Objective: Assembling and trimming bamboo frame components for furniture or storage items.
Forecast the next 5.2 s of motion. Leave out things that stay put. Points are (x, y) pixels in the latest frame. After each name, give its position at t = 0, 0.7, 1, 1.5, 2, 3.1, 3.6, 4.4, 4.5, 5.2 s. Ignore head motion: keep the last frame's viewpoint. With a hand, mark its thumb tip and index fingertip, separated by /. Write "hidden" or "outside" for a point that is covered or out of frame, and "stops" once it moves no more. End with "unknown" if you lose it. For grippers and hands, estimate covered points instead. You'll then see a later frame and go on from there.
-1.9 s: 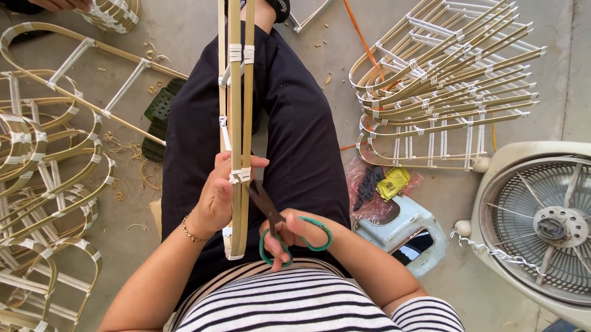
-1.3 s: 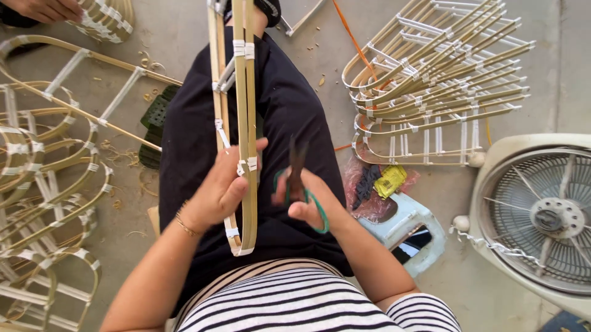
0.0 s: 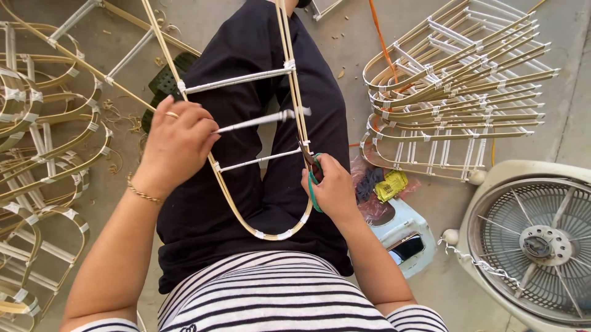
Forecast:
green-handled scissors: (313, 173) (306, 163) (305, 162) (322, 168) (284, 191) (280, 171) (279, 188) (276, 172) (299, 144) (277, 165)
U-shaped bamboo frame with white rungs: (245, 106) (252, 94) (251, 97) (247, 81) (222, 48) (224, 103) (248, 144) (242, 128) (233, 105) (203, 51)
white wrapped rung: (261, 120) (201, 40) outside stops
left hand: (219, 139)/(217, 127) (196, 109)/(176, 92) (212, 119)/(195, 110) (197, 84)/(200, 82) (204, 95)/(192, 92) (241, 121)/(246, 105) (237, 124)/(241, 109) (249, 113)/(249, 102) (242, 115)/(243, 104) (232, 115)/(240, 104)
right hand: (304, 171)/(315, 168) (302, 166)/(312, 161) (301, 167)/(312, 162) (312, 164)/(324, 153) (275, 206)/(275, 183) (300, 157)/(264, 197) (294, 163)/(266, 200) (285, 146)/(276, 176) (299, 139)/(285, 166) (298, 151)/(266, 191)

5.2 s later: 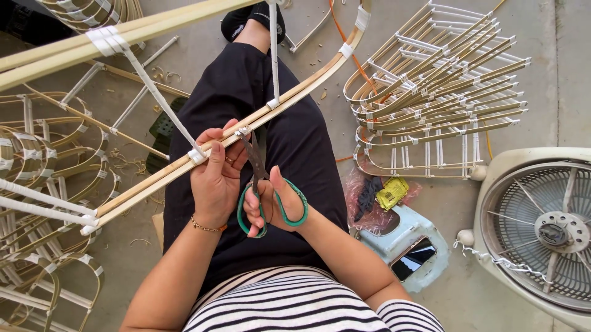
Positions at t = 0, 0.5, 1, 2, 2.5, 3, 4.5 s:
green-handled scissors: (263, 183) (260, 179) (251, 180) (271, 191) (295, 222) (356, 183) (340, 191)
U-shaped bamboo frame with white rungs: (180, 92) (183, 90) (256, 165) (228, 103) (226, 105) (215, 90) outside
left hand: (215, 143)/(220, 132) (218, 144)/(222, 132) (227, 149)/(226, 139) (217, 130)/(226, 128) (213, 127)/(219, 128) (193, 118)/(198, 120) (221, 106)/(213, 88)
right hand: (281, 167)/(256, 208) (276, 169)/(250, 206) (274, 159)/(257, 190) (285, 180)/(265, 216) (324, 237)/(294, 243) (353, 185)/(361, 182) (458, 331)/(448, 321)

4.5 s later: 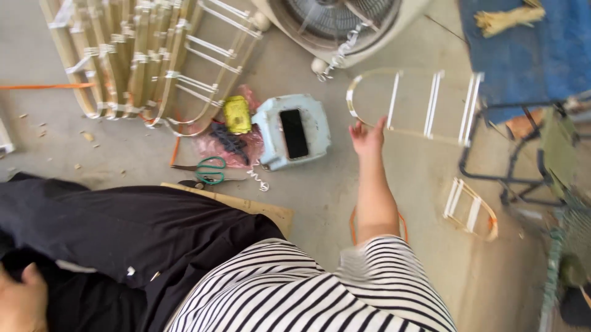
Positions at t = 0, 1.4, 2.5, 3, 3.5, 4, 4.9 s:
U-shaped bamboo frame with white rungs: (417, 106) (344, 127) stops
U-shaped bamboo frame with white rungs: hidden (105, 19) outside outside outside outside outside
dark gray cloth: (229, 141) (229, 141) (229, 141) (229, 141) (229, 141) (229, 141) (247, 135)
left hand: (32, 275)/(5, 278) (65, 289)/(45, 293) (13, 279)/outside outside (26, 302)/(22, 288) (73, 279)/(82, 254) (87, 270)/(80, 247)
right hand: (380, 115)/(370, 118) (98, 85)/(108, 88) (48, 197)/(35, 192) (61, 272)/(55, 258) (89, 290)/(101, 281) (80, 330)/(69, 321) (223, 126)/(228, 123)

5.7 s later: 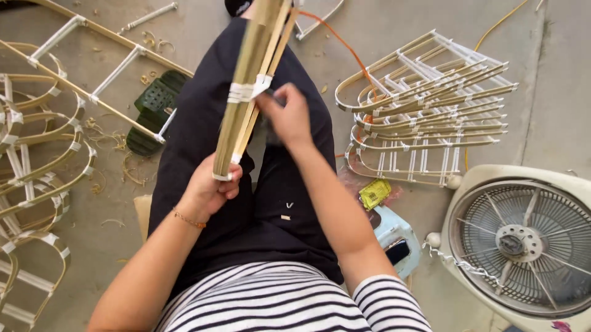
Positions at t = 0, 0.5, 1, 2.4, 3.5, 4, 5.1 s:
U-shaped bamboo frame with white rungs: (254, 65) (248, 64) (248, 62) (256, 67) (252, 66) (276, 102) (236, 100)
dark gray cloth: (275, 106) (252, 159) (250, 143) (259, 112) (284, 119) (244, 142) (243, 158)
left hand: (234, 169)/(238, 156) (232, 166)/(238, 152) (232, 168)/(236, 158) (233, 171)/(239, 152) (227, 175)/(234, 156) (219, 153)/(229, 147) (222, 163)/(227, 160)
right hand: (254, 111)/(267, 112) (238, 120)/(249, 118) (250, 111)/(246, 112) (244, 119)/(251, 100) (280, 100)/(274, 87) (245, 125)/(237, 117) (238, 116)/(234, 111)

